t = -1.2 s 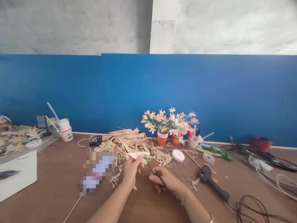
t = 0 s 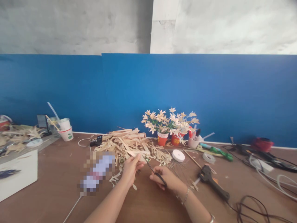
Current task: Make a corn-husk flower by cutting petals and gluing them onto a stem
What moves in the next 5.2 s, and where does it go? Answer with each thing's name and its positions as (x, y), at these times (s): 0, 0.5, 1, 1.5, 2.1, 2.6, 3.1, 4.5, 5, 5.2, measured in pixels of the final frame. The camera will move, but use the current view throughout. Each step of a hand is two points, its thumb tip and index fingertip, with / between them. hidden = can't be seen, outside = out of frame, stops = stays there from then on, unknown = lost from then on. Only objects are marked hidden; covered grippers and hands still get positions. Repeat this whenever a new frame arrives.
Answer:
black-handled scissors: (155, 173) (156, 175) (156, 178) (157, 178) (156, 180) (156, 180) (156, 177) (155, 175) (156, 175) (161, 163)
left hand: (141, 154)/(141, 157) (142, 154)/(141, 159) (144, 157)/(142, 163) (143, 158)/(140, 165) (142, 157)/(138, 165) (141, 157)/(138, 165) (140, 154)/(138, 160) (140, 154)/(139, 161) (138, 153)/(137, 160) (141, 154)/(140, 161)
right hand: (149, 177)/(153, 178) (150, 180)/(154, 180) (152, 185)/(157, 185) (153, 186)/(157, 185) (154, 188)/(156, 188) (154, 187)/(156, 187) (152, 184)/(156, 184) (149, 181)/(154, 181) (152, 181)/(155, 179) (153, 168)/(156, 165)

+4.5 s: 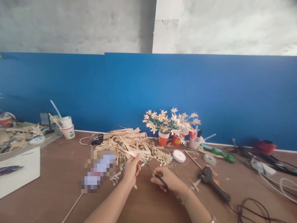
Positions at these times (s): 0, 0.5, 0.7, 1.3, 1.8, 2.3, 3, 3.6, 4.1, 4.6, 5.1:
black-handled scissors: (155, 175) (157, 175) (161, 163) (158, 177) (159, 177) (159, 177) (159, 178) (159, 179) (159, 178) (160, 173) (151, 173)
pale corn husk strip: (137, 155) (137, 155) (138, 155) (141, 156) (142, 157) (143, 158) (144, 159) (144, 160) (144, 159) (136, 155) (136, 156)
left hand: (141, 154)/(139, 160) (139, 153)/(137, 160) (142, 154)/(141, 160) (142, 154)/(141, 161) (144, 156)/(141, 162) (145, 157)/(143, 163) (147, 160)/(145, 165) (147, 160)/(146, 163) (148, 160)/(146, 164) (141, 154)/(139, 157) (142, 154)/(140, 156)
right hand: (149, 180)/(154, 180) (152, 180)/(155, 179) (154, 168)/(156, 165) (155, 183)/(155, 183) (157, 184)/(157, 186) (156, 184)/(158, 187) (157, 185)/(158, 188) (158, 185)/(158, 188) (160, 186)/(159, 188) (158, 181)/(158, 181) (145, 177)/(147, 177)

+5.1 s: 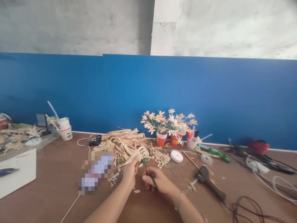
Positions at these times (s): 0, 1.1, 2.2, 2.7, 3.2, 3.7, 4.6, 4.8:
black-handled scissors: (148, 173) (148, 173) (149, 171) (150, 168) (150, 170) (155, 167) (154, 167) (151, 173)
pale corn husk strip: (134, 157) (136, 158) (138, 155) (140, 158) (136, 159) (143, 164) (133, 155) (132, 154)
left hand: (139, 155)/(138, 157) (142, 156)/(141, 159) (139, 155)/(139, 155) (143, 158)/(142, 158) (140, 155)/(137, 160) (151, 167)/(149, 168) (140, 155)/(139, 159) (137, 154)/(135, 159)
right hand: (142, 177)/(145, 177) (141, 173)/(145, 176) (142, 172)/(147, 176) (143, 169)/(148, 174) (143, 170)/(147, 173) (149, 167)/(153, 171) (149, 169)/(150, 173) (145, 176)/(148, 178)

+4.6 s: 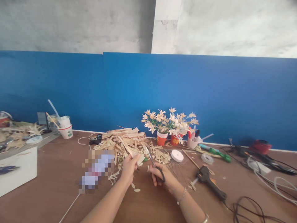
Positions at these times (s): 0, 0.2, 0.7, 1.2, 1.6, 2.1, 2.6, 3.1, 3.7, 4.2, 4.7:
black-handled scissors: (154, 166) (151, 172) (151, 171) (151, 171) (151, 171) (152, 171) (152, 172) (152, 172) (153, 172) (154, 175) (154, 175)
left hand: (141, 154)/(139, 159) (137, 153)/(136, 159) (139, 154)/(139, 157) (140, 154)/(139, 157) (140, 153)/(139, 158) (138, 152)/(138, 160) (139, 152)/(138, 162) (140, 152)/(139, 163) (139, 152)/(139, 161) (141, 155)/(138, 164) (141, 156)/(138, 165)
right hand: (149, 168)/(151, 172) (146, 175)/(148, 178) (145, 174)/(148, 177) (145, 173)/(149, 177) (145, 173)/(149, 178) (146, 174)/(150, 178) (147, 175)/(151, 179) (146, 175)/(150, 178) (147, 176)/(151, 180) (150, 180)/(154, 184) (151, 181)/(154, 185)

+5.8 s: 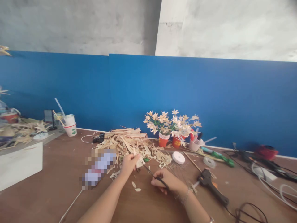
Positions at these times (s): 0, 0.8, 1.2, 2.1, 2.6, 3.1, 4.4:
left hand: (141, 153)/(137, 163) (142, 154)/(139, 164) (140, 153)/(138, 162) (141, 153)/(141, 159) (141, 153)/(141, 159) stops
right hand: (151, 183)/(154, 186) (151, 184)/(155, 188) (150, 181)/(154, 185) (149, 178)/(152, 181) (148, 178)/(152, 180) stops

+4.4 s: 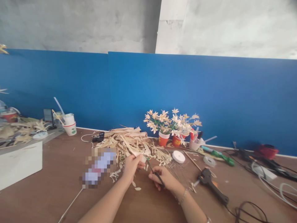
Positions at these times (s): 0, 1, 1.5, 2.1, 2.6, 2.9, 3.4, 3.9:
black-handled scissors: (154, 172) (154, 172) (155, 174) (155, 177) stops
left hand: (143, 154)/(143, 158) (142, 152)/(142, 158) (142, 153)/(141, 160) (143, 156)/(141, 164) stops
right hand: (148, 176)/(152, 177) (148, 175)/(153, 178) (149, 178)/(154, 182) (151, 182)/(155, 185) (151, 184)/(153, 185) stops

